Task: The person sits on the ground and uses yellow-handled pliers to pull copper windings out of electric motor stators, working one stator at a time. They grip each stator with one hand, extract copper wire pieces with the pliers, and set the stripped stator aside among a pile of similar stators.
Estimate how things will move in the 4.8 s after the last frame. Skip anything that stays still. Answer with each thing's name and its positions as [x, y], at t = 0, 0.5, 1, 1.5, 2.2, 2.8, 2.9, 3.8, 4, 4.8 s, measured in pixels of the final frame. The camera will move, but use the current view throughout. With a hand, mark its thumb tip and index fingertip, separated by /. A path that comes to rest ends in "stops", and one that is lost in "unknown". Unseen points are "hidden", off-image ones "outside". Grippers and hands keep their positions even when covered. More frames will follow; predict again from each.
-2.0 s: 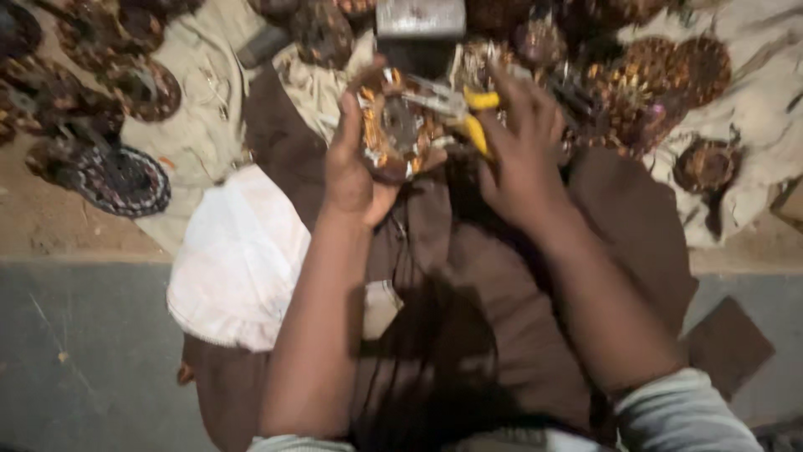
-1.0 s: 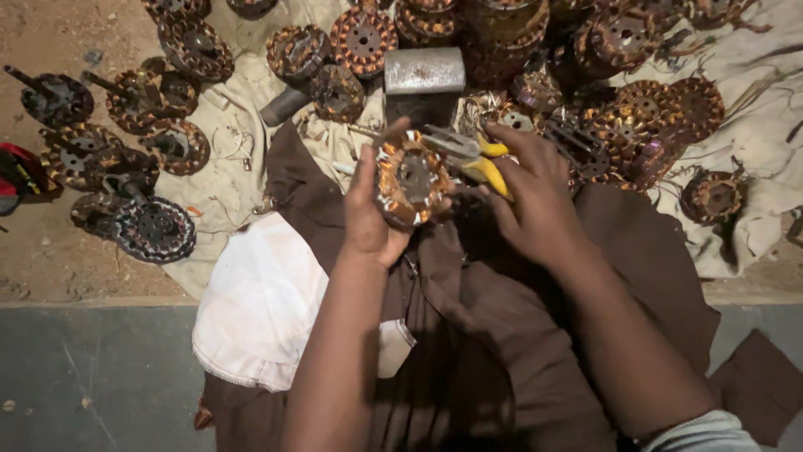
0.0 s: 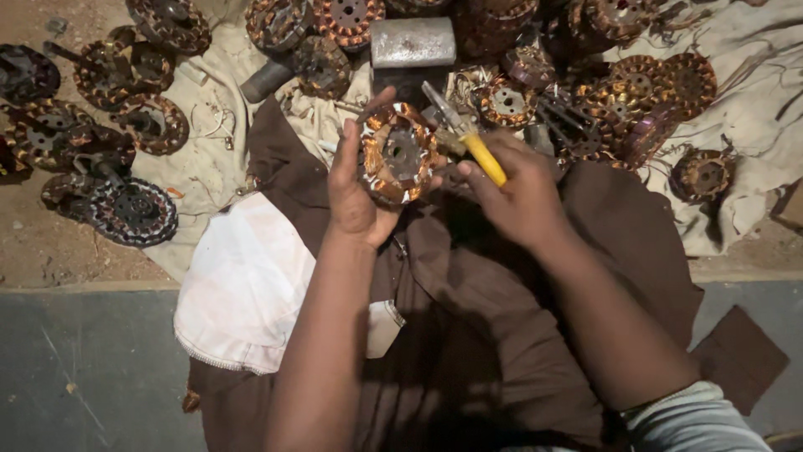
yellow-handled pliers: [468, 136] [449, 134] [451, 127] [448, 132] [447, 144] [451, 170] [439, 173] [427, 186] [421, 210] [454, 164]
left hand: [342, 120]/[391, 89] [349, 119]/[387, 95] [385, 147]/[382, 93] [311, 117]/[387, 92] [312, 117]/[402, 100] [300, 119]/[386, 86] [302, 118]/[392, 86] [373, 137]/[393, 88] [359, 145]/[401, 83] [338, 141]/[372, 83]
right hand: [467, 164]/[473, 156] [455, 172]/[466, 139] [466, 134]/[449, 171] [464, 167]/[468, 134] [452, 174]/[461, 152] [474, 193]/[453, 206] [471, 202]/[448, 219] [461, 200]/[449, 233] [452, 214]/[468, 261] [455, 197]/[453, 181]

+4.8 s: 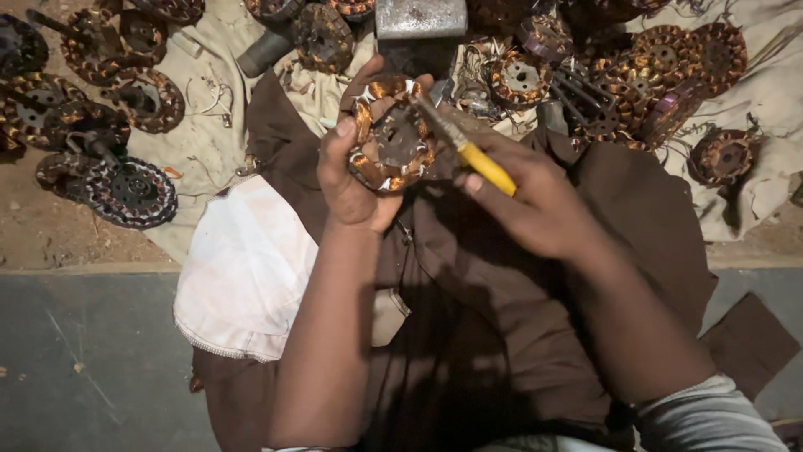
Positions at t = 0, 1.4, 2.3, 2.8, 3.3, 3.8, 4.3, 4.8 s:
yellow-handled pliers: [465, 147] [446, 156] [455, 169] [448, 155] [479, 143] [435, 150] [441, 154] [440, 168]
left hand: [344, 123]/[379, 59] [369, 123]/[399, 63] [352, 126]/[392, 58] [350, 126]/[395, 62] [341, 121]/[382, 61] [360, 121]/[375, 58] [361, 125]/[379, 60] [382, 129]/[384, 60]
right hand: [467, 182]/[464, 165] [460, 189]/[434, 182] [491, 194]/[463, 212] [482, 177]/[454, 198] [472, 170]/[476, 153] [443, 189]/[451, 159] [441, 191]/[444, 167] [441, 196]/[440, 187]

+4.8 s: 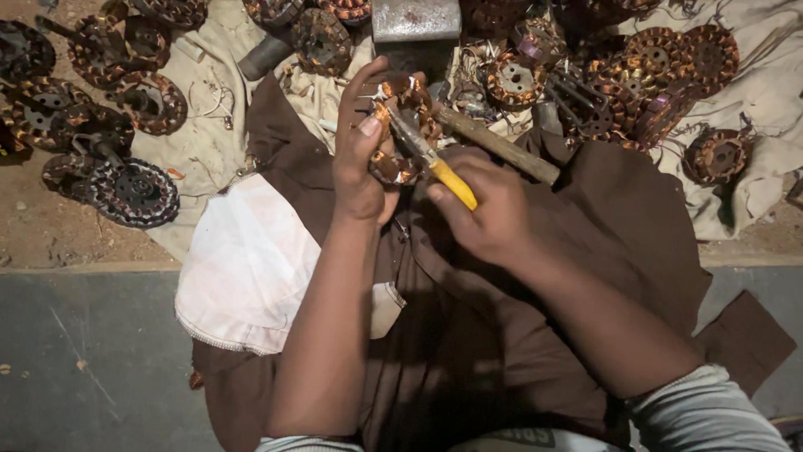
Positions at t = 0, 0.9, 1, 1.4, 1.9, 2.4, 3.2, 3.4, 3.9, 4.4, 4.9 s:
yellow-handled pliers: [434, 163] [469, 146] [455, 155] [443, 158] [454, 155] [455, 152] [450, 153] [444, 152] stops
copper-wound stator with white tabs: [398, 129] [352, 99] [359, 119] [388, 130] [391, 132] [396, 135] [395, 133] [390, 132] [393, 134] stops
left hand: [377, 124]/[379, 59] [309, 122]/[326, 58] [286, 100]/[361, 59] [307, 111]/[400, 59] [302, 104]/[390, 65] [299, 106]/[391, 63] [304, 106]/[390, 65] [308, 105]/[383, 64] [302, 106]/[385, 66] [329, 99]/[384, 64] [358, 109]/[382, 66]
right hand: [435, 190]/[434, 181] [471, 178]/[458, 169] [463, 188]/[451, 185] [453, 189]/[436, 192] [466, 186]/[445, 182] [467, 179]/[445, 171] [461, 182]/[447, 181] [451, 182]/[445, 182] [455, 184]/[450, 184] [450, 184]/[446, 182] [449, 185]/[441, 177]

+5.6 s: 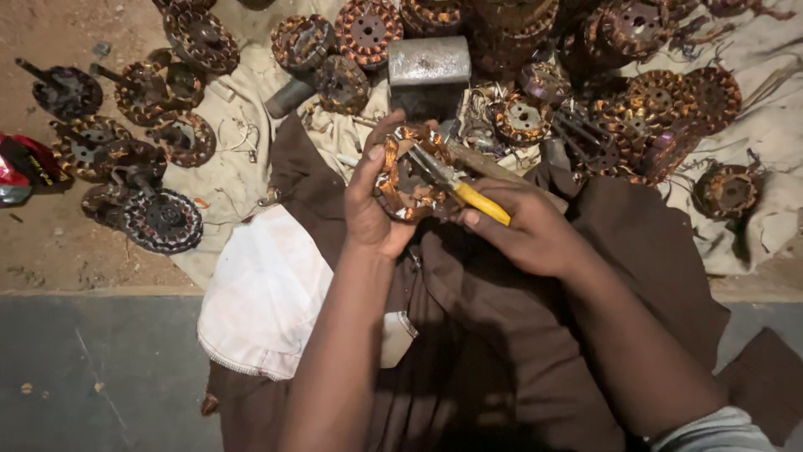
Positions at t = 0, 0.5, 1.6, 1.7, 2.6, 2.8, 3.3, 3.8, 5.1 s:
yellow-handled pliers: [459, 187] [451, 185] [498, 148] [515, 131] [594, 146] [590, 127] [563, 100] [527, 103] [462, 149]
copper-wound stator with white tabs: [412, 173] [421, 171] [450, 182] [456, 174] [556, 85] stops
copper-wound stator with beige paper lining: hidden hidden hidden hidden hidden hidden outside outside [383, 132]
left hand: [379, 150]/[400, 112] [398, 148]/[410, 114] [428, 149]/[425, 127] [414, 148]/[427, 136] [420, 153]/[418, 139] [436, 167]/[433, 153] [559, 45]/[517, 7] outside [370, 134]/[360, 88]
right hand: [464, 218]/[463, 216] [450, 216]/[458, 196] [463, 202]/[488, 189] [479, 183]/[488, 175] [565, 111]/[562, 103] [560, 135]/[556, 115] [540, 116]/[530, 92] [515, 120]/[500, 109] [497, 196]/[486, 159]

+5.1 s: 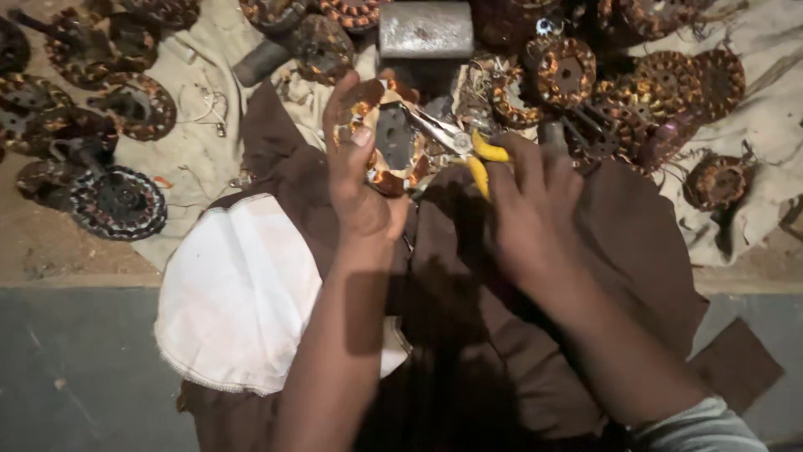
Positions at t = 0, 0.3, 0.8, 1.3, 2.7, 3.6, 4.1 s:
yellow-handled pliers: [463, 146] [470, 154] [479, 172] [480, 164] [472, 170] [464, 149] [457, 159]
copper-wound stator with beige paper lining: [383, 133] [394, 141] [389, 143] [389, 143] [403, 157] [394, 144] [389, 147]
left hand: [368, 135]/[353, 74] [349, 137]/[358, 80] [342, 136]/[364, 73] [334, 139]/[364, 75] [359, 154]/[379, 85] [389, 139]/[352, 83] [377, 151]/[347, 83]
right hand: [498, 198]/[489, 159] [467, 179]/[472, 164] [505, 202]/[480, 204] [493, 187]/[477, 196] [487, 193]/[471, 207] [474, 188]/[479, 152] [461, 185]/[464, 180]

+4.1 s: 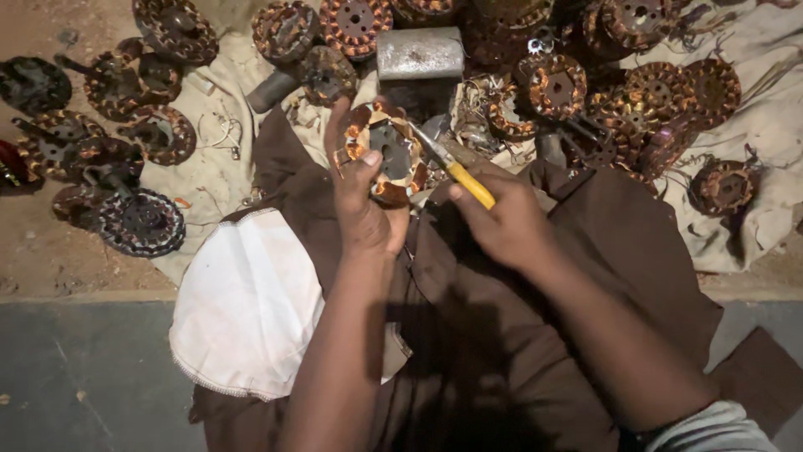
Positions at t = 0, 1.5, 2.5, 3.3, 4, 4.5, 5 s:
yellow-handled pliers: [452, 167] [474, 148] [482, 136] [504, 123] [471, 126] [457, 137] [454, 147]
copper-wound stator with beige paper lining: [383, 154] [388, 157] [440, 175] [424, 165] [400, 135] [383, 131] [390, 133]
left hand: [372, 159]/[345, 100] [351, 163]/[366, 105] [413, 140]/[419, 118] [421, 148]/[398, 121] [384, 129]/[361, 98] [368, 128]/[348, 94] [377, 126]/[352, 95]
right hand: [456, 191]/[460, 187] [463, 182]/[459, 182] [471, 162]/[458, 156] [494, 147]/[478, 147] [497, 181]/[494, 136] [480, 187]/[482, 143] [463, 179]/[472, 155]

